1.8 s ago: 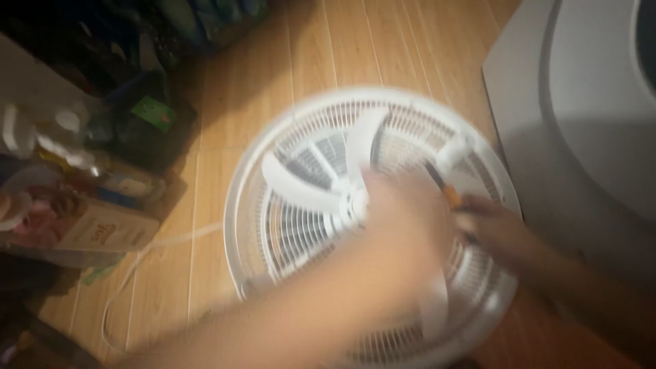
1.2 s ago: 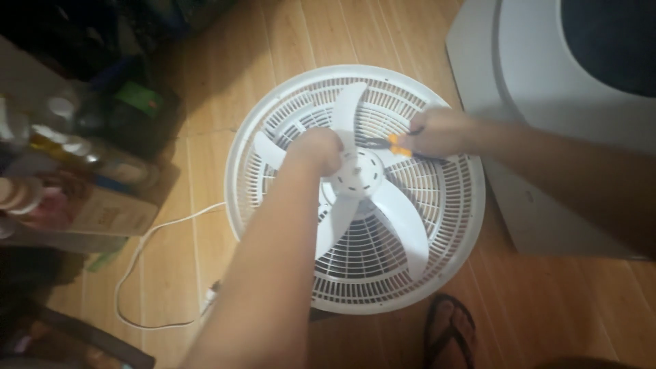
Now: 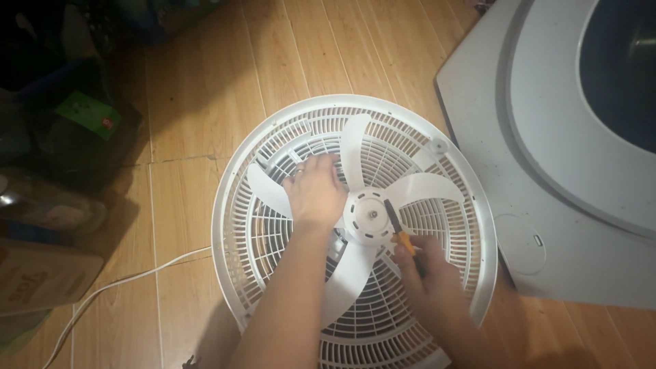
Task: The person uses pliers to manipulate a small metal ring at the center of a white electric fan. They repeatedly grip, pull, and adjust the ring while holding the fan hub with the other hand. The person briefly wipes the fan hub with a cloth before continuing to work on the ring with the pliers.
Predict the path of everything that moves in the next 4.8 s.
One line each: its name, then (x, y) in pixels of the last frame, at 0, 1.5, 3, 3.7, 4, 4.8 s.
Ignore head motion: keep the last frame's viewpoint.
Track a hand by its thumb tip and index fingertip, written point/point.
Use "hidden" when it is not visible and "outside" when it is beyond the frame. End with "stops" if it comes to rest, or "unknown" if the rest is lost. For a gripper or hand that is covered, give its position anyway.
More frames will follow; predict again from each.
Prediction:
orange and black pliers: (403, 238) (398, 217) (400, 191) (405, 193) stops
white five-blade fan propeller: (371, 215) (368, 211) (359, 222) (361, 221) (356, 220) (365, 235)
left hand: (334, 172)/(336, 160) (355, 182)/(359, 169) (339, 241)/(298, 224) (379, 286)/(368, 238) (376, 264)/(366, 219) (291, 167)/(285, 145)
right hand: (398, 250)/(408, 245) (407, 220)/(404, 230) (389, 194)/(388, 196) (397, 193)/(392, 195) (399, 193)/(390, 201) (419, 191)/(402, 194)

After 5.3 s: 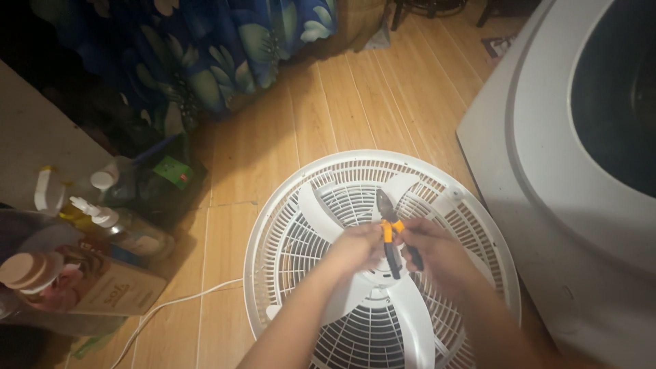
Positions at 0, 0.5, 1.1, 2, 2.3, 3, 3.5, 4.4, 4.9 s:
orange and black pliers: (393, 230) (326, 200) (375, 219) (374, 210) (375, 209) (374, 206) (373, 205) (370, 200) (369, 200)
white five-blade fan propeller: (376, 260) (376, 260) (371, 248) (375, 246) (377, 245) (375, 244) (375, 243) (370, 242) (368, 242)
left hand: (381, 230)/(393, 232) (347, 200)/(338, 202) (379, 233)/(364, 223) (371, 232)/(371, 227) (370, 232)/(369, 226) (372, 228)/(368, 221) (373, 225)/(366, 218) (368, 218)/(363, 215) (367, 217)/(362, 214)
right hand: (407, 232)/(402, 227) (394, 247)/(395, 236) (395, 244)/(392, 237) (390, 243)/(405, 241) (394, 241)/(397, 230) (397, 244)/(400, 240) (396, 225)/(408, 228) (397, 236)/(390, 231) (392, 233)/(393, 229)

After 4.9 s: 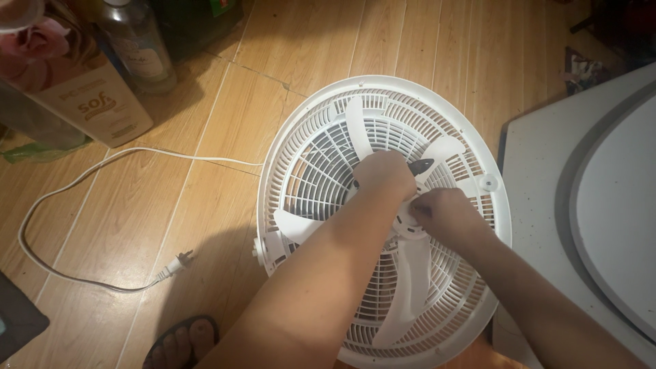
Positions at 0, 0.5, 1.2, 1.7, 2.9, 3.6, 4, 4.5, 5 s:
right hand: (416, 212)/(417, 209) (420, 200)/(429, 214) (410, 205)/(423, 216) (413, 211)/(420, 212) (419, 215)/(417, 206) (418, 215)/(415, 209) (415, 210)/(417, 210) (412, 210)/(419, 218) (428, 215)/(420, 204)

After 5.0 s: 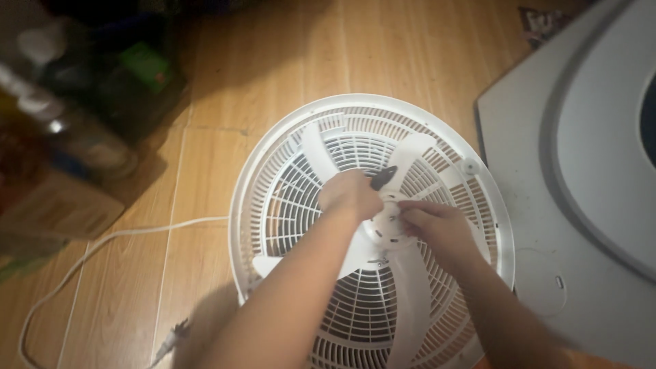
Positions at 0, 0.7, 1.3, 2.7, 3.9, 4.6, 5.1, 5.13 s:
orange and black pliers: (379, 181) (363, 183) (361, 184) (367, 191) (375, 186) (369, 193) (361, 185) (362, 185)
white five-blade fan propeller: (391, 218) (383, 217) (382, 217) (387, 217) (377, 224) (370, 232) (378, 217) (378, 217)
left hand: (371, 201)/(366, 194) (374, 207)/(352, 191) (374, 207)/(352, 190) (383, 214)/(361, 200) (366, 208)/(358, 199) (356, 207)/(349, 197) (366, 204)/(353, 186) (366, 204)/(353, 187)
right hand: (406, 215)/(398, 205) (385, 228)/(385, 215) (384, 229)/(386, 216) (386, 223)/(384, 212) (375, 231)/(377, 216) (365, 235)/(373, 225) (372, 221)/(385, 222) (373, 221)/(384, 223)

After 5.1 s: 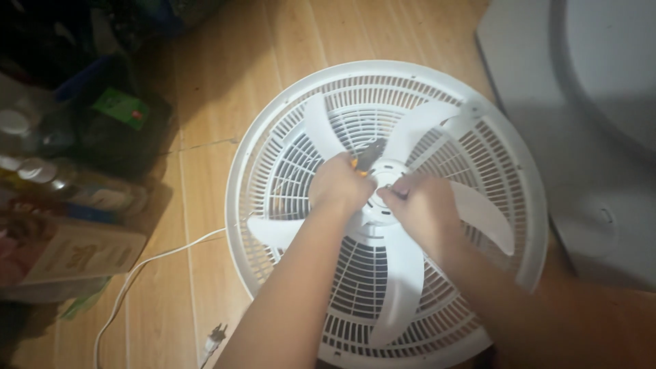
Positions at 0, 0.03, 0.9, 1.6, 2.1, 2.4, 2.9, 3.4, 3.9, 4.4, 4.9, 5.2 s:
orange and black pliers: (361, 164) (361, 164) (360, 168) (360, 168) (359, 167) (360, 167) (362, 167) (361, 163) (382, 138) (431, 159) (447, 135) (420, 169)
left hand: (370, 181)/(354, 167) (370, 182)/(355, 168) (371, 184)/(349, 173) (371, 189)/(353, 177) (372, 186)/(353, 174) (372, 185)/(353, 174) (372, 185)/(353, 170) (372, 181)/(353, 167) (396, 108)/(394, 129) (347, 177)/(339, 143) (347, 216)/(342, 186) (368, 215)/(361, 177)
right hand: (383, 196)/(397, 193) (383, 196)/(396, 194) (384, 195)/(388, 192) (388, 194)/(385, 187) (389, 193)/(387, 184) (389, 193)/(387, 185) (385, 192)/(387, 188) (394, 189)/(406, 167) (397, 182)/(393, 141) (425, 179)/(418, 162) (432, 159)/(428, 149) (405, 186)/(414, 175)

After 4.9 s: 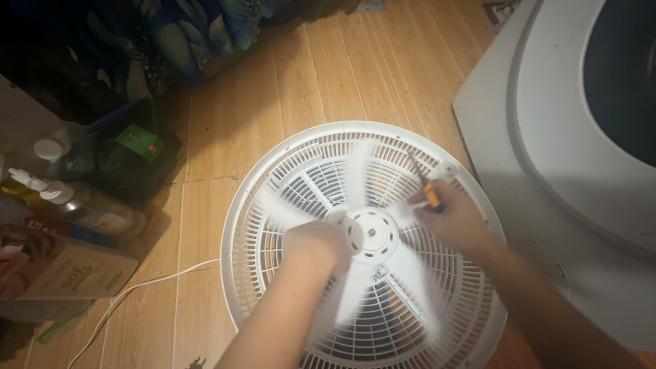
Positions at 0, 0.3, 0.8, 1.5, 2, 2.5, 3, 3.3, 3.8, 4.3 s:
orange and black pliers: (430, 192) (405, 219) (425, 239) (396, 257) (396, 254) (392, 258) (392, 255) (401, 249) (404, 252) (396, 255)
left hand: (335, 259)/(333, 229) (355, 259)/(351, 222) (362, 245)/(359, 235) (364, 256)/(338, 222) (365, 256)/(341, 234) (357, 283)/(353, 275) (393, 336)/(380, 315) (373, 324)/(367, 316) (406, 262)/(406, 261) (391, 264)/(393, 276)
right hand: (417, 212)/(414, 202) (391, 234)/(400, 224) (418, 245)/(420, 245) (390, 266)/(394, 237) (393, 264)/(395, 237) (390, 268)/(387, 236) (388, 264)/(387, 235) (393, 267)/(399, 233) (420, 257)/(418, 254) (382, 296)/(409, 262)

